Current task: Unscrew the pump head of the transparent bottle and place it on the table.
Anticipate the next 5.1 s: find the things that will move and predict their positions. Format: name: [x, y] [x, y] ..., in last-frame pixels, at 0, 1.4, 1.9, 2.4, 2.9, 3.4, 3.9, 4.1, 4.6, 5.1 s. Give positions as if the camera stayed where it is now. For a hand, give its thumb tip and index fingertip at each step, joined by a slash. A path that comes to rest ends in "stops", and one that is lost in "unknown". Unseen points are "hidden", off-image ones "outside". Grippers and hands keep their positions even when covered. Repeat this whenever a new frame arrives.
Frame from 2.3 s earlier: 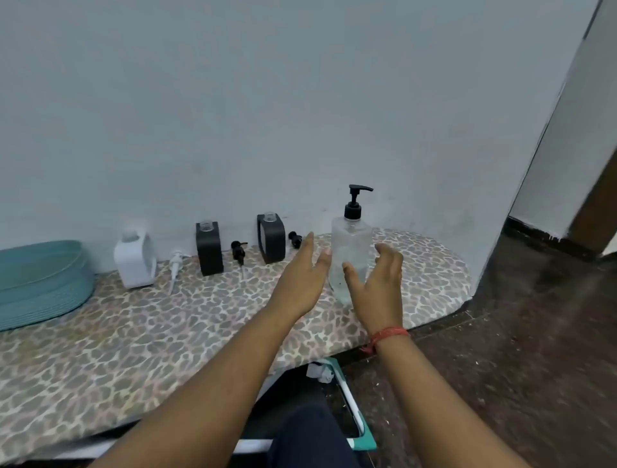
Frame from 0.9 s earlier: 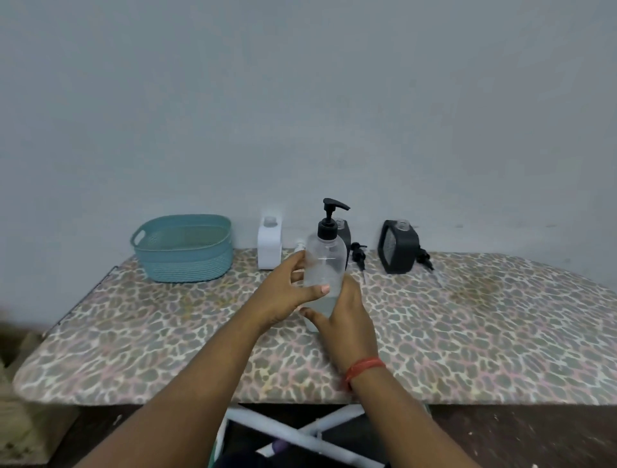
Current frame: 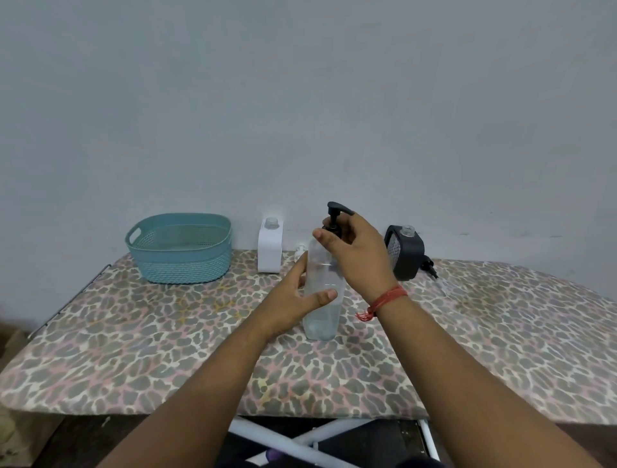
black pump head with long tube: [334, 225] [329, 224] [331, 223] [331, 223] [330, 223] [378, 169] [475, 142] [495, 152] [453, 278] [481, 294]
right hand: [317, 229]/[325, 223] [317, 239]/[337, 208] [319, 233]/[341, 207] [322, 235]/[343, 203] [324, 235]/[340, 199] [377, 179]/[381, 166] [473, 151]/[469, 149] [494, 157]/[487, 158] [436, 280]/[447, 283] [475, 300]/[484, 298]

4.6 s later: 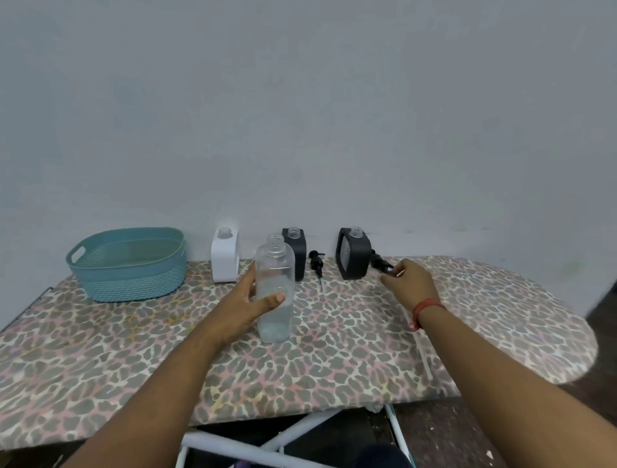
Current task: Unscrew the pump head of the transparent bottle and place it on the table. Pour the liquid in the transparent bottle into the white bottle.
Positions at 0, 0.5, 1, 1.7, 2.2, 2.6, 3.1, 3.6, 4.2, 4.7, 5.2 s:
transparent bottle: [275, 290] [275, 290] [276, 290] [279, 288] [330, 294] stops
black pump head with long tube: [395, 273] [423, 286] [422, 286] [426, 293] stops
white bottle: [226, 255] [226, 255] [226, 255] [226, 255] [226, 255] [226, 255] [226, 255] [223, 253] [226, 287] [237, 318] [239, 316]
left hand: [286, 291]/[272, 259] [284, 291]/[272, 261] [287, 289]/[274, 258] [286, 297]/[270, 268] [337, 303]/[322, 270] [315, 303]/[291, 268] [225, 284]/[196, 263] [228, 268]/[220, 249] [228, 305]/[223, 282] [237, 343]/[230, 312] [241, 334]/[202, 283]
right hand: [381, 276]/[391, 277] [419, 291]/[427, 289] [414, 286]/[431, 279] [269, 317]/[281, 272] [321, 324]/[331, 274] [339, 320]/[360, 279] [244, 322]/[246, 290] [227, 282]/[222, 255] [239, 318]/[224, 284] [251, 357]/[229, 323] [344, 311]/[369, 291]

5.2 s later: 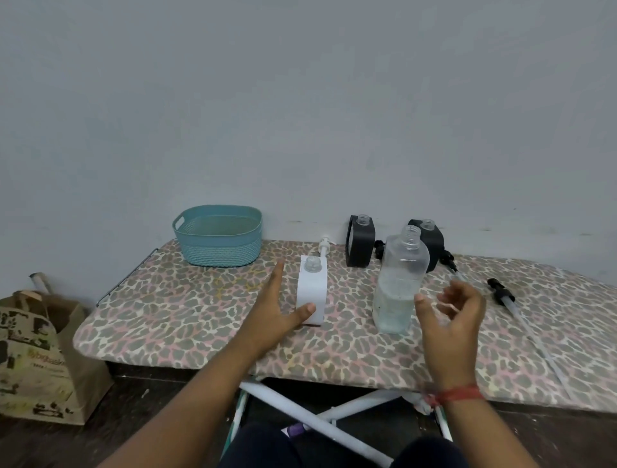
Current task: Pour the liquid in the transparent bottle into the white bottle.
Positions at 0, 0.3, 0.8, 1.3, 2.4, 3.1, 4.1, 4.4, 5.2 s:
transparent bottle: [400, 283] [400, 282] [384, 274] [366, 270] [363, 260] [364, 256] stops
left hand: [316, 304]/[281, 256] [323, 302]/[294, 252] stops
right hand: [417, 296]/[445, 280] [385, 309]/[403, 264] [368, 304]/[389, 250] [374, 298]/[374, 240] [382, 285]/[367, 230] [383, 280]/[365, 224] [384, 277]/[363, 221] stops

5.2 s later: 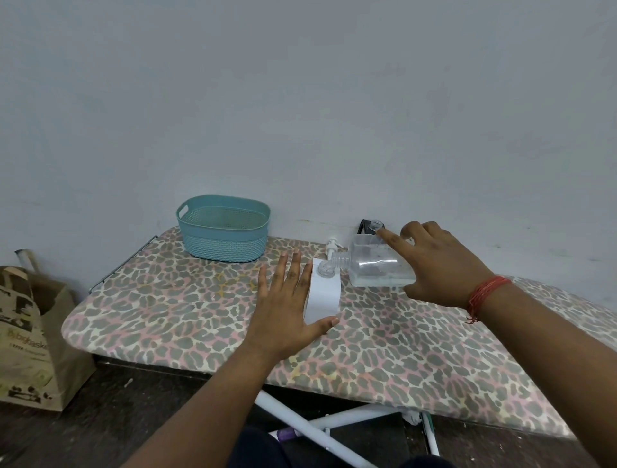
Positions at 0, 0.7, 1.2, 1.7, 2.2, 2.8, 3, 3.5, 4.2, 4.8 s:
transparent bottle: [380, 262] [380, 261] [379, 261] [379, 266] [388, 272] [427, 289] stops
white bottle: [323, 291] [323, 291] [324, 291] [323, 291] [322, 292] [321, 292] [322, 292] [321, 292] [317, 293] [223, 278]
left hand: [335, 314]/[307, 258] [335, 314]/[306, 258] [336, 314]/[306, 258] [335, 314]/[306, 258] [336, 315]/[306, 259] [334, 314]/[307, 256] [335, 313]/[307, 256] [334, 314]/[306, 258] [311, 295]/[306, 266] [210, 275]/[214, 254]
right hand: [402, 286]/[382, 226] [403, 285]/[382, 227] [403, 286]/[382, 227] [398, 293]/[384, 232] [381, 306]/[402, 249] [403, 306]/[435, 266] [405, 310]/[428, 266] [443, 316]/[462, 300] [315, 298]/[320, 271] [215, 284]/[225, 256]

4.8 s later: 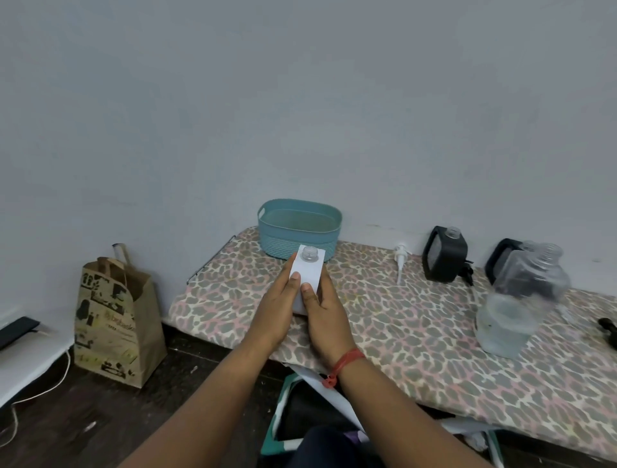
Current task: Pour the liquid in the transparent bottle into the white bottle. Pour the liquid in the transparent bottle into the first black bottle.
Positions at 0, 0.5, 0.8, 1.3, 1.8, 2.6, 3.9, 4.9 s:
transparent bottle: [520, 301] [520, 301] [520, 301] [520, 301] [520, 301] [520, 301] [522, 299] [482, 287]
black bottle: [444, 255] [444, 255] [444, 255] [444, 255] [451, 252] [437, 281] [431, 310] [431, 310]
left hand: [297, 273]/[300, 253] [289, 273]/[288, 252] [286, 277]/[273, 248] [440, 283]/[425, 250] [442, 246]/[428, 239] [446, 282]/[433, 261] [441, 318]/[405, 252] [453, 307]/[416, 252]
right hand: [304, 282]/[311, 256] [294, 282]/[308, 255] [320, 294]/[342, 267] [428, 285]/[449, 266] [440, 274]/[471, 260] [419, 299]/[433, 271] [485, 311]/[534, 289] [499, 327]/[502, 268]

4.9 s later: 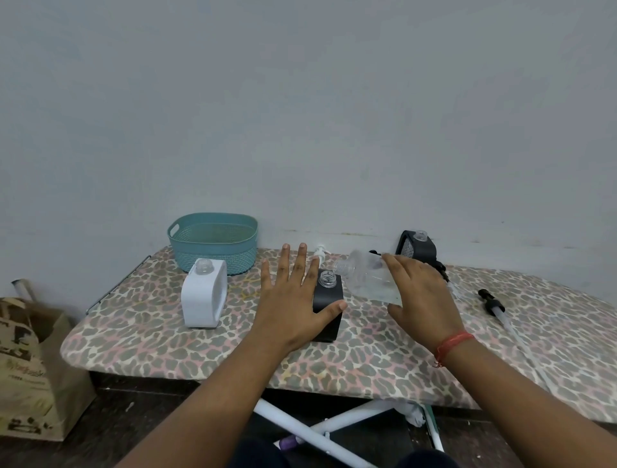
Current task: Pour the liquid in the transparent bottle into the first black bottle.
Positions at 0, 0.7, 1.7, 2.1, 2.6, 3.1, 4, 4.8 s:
right hand: [391, 311]/[386, 257] [397, 304]/[387, 253] [403, 293]/[385, 246] [404, 292]/[384, 245] [406, 288]/[384, 244] [406, 288]/[384, 244] [409, 286]/[384, 243] [411, 282]/[384, 242]

